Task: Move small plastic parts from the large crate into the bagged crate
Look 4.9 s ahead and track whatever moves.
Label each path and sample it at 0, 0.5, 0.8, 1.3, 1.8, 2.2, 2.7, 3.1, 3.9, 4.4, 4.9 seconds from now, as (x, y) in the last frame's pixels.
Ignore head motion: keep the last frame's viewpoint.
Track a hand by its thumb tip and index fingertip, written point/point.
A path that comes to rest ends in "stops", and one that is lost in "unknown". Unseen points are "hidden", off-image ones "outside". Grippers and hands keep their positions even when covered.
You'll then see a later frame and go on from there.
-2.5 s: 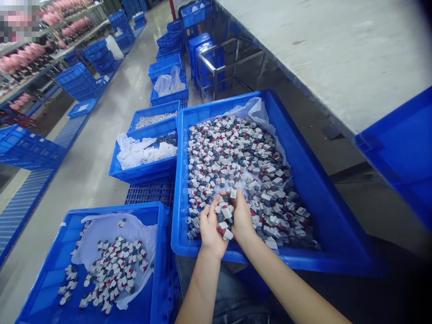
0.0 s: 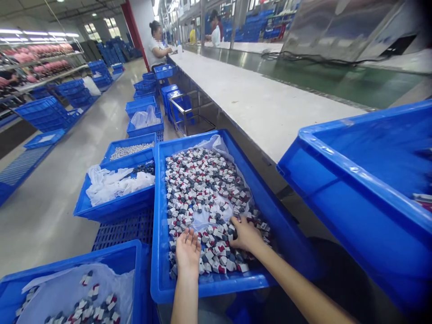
handful of small white, grey and red plastic parts: hidden hidden hidden (231, 216) (194, 235) (190, 242) (186, 255) (194, 265) (206, 266) (187, 260) outside
left hand: (184, 232)/(187, 228) (184, 231)/(188, 228) (184, 230)/(189, 228) (185, 230)/(190, 227) (186, 226)/(197, 220) (179, 231)/(189, 224) (171, 242)/(183, 226) (177, 243)/(196, 227) (195, 244)/(204, 231) (176, 242)/(188, 238) outside
right hand: (231, 234)/(232, 219) (230, 227)/(231, 218) (226, 227)/(226, 214) (226, 216)/(227, 209) (196, 241)/(188, 225) (201, 241)/(195, 230) (199, 252)/(191, 233) (198, 239)/(195, 252) (205, 229)/(200, 239) (216, 213)/(206, 214) (204, 265)/(188, 239)

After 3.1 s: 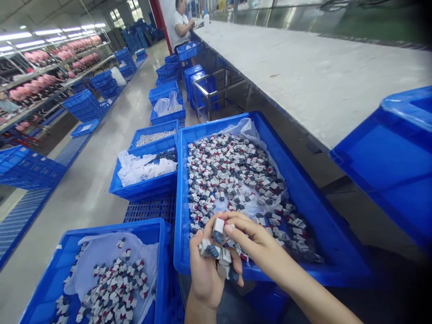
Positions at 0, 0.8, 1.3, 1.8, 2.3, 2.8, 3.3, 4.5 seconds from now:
handful of small white, grey and red plastic parts: (219, 249) (231, 253) (210, 244) (120, 303) hidden hidden hidden hidden
handful of small white, grey and red plastic parts: hidden hidden hidden hidden hidden hidden (208, 230) (218, 233)
left hand: (201, 227)/(221, 214) (221, 230)/(229, 219) (200, 226)/(212, 224) (110, 291)/(116, 288) (137, 265)/(140, 259) (142, 263)/(144, 254) (197, 218)/(209, 209) (193, 222)/(201, 208)
right hand: (224, 226)/(221, 238) (232, 217)/(225, 226) (245, 203)/(231, 203) (226, 253)/(210, 226) (209, 254)/(189, 238) (211, 254)/(196, 238) (209, 242)/(193, 216) (243, 227)/(249, 242)

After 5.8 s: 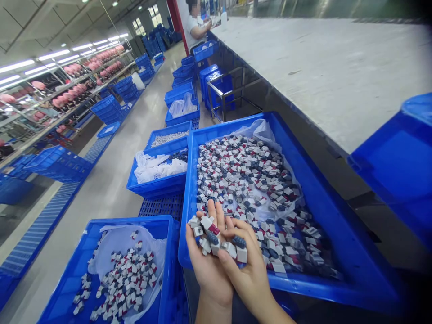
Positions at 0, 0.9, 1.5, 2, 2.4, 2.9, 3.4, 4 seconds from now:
handful of small white, grey and red plastic parts: (216, 238) (231, 227) (232, 227) (224, 240) (225, 242) (221, 241) (230, 246) (165, 291)
left hand: (191, 224)/(199, 210) (194, 225)/(203, 205) (195, 224)/(211, 208) (198, 225)/(206, 211) (194, 225)/(200, 210) (195, 225)/(201, 211) (207, 233)/(215, 224) (150, 271)/(164, 274)
right hand: (220, 246)/(223, 236) (241, 229)/(245, 223) (242, 227)/(245, 225) (223, 248)/(229, 248) (230, 251)/(231, 239) (219, 237)/(218, 211) (257, 208)/(252, 209) (132, 248)/(133, 238)

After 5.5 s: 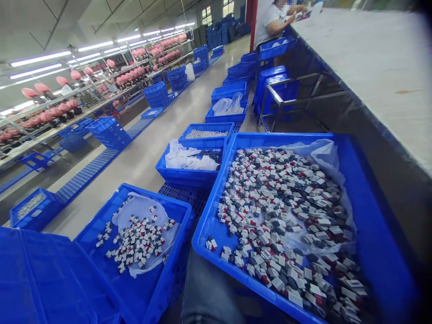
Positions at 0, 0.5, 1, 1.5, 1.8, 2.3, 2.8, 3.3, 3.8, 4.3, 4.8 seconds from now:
handful of small white, grey and red plastic parts: hidden hidden hidden hidden (248, 227) (241, 214) (251, 233) (246, 231) (248, 235) (252, 237) (264, 240)

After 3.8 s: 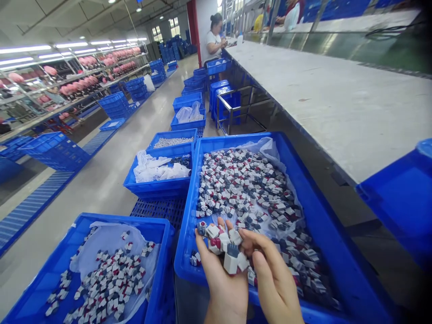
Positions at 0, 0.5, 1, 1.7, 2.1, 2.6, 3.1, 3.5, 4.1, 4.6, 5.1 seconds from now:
handful of small white, grey and red plastic parts: (225, 245) (229, 246) (240, 246) (251, 242) (247, 244) (257, 241) (254, 244) (257, 246) (249, 244) (245, 245) (246, 246)
left hand: (203, 229)/(217, 219) (207, 230)/(225, 220) (216, 233)/(229, 223) (200, 229)/(211, 220) (208, 228)/(225, 222) (244, 265)/(259, 236) (227, 234)/(234, 229) (236, 238)/(229, 238) (230, 233)/(230, 223) (209, 227)/(234, 223) (209, 232)/(234, 222)
right hand: (251, 250)/(242, 231) (225, 255)/(226, 238) (260, 233)/(235, 224) (288, 225)/(266, 224) (281, 242)/(266, 231) (283, 209)/(273, 218) (273, 218)/(267, 221) (268, 220)/(262, 222) (263, 222)/(256, 223) (265, 222)/(254, 224) (268, 223)/(259, 222)

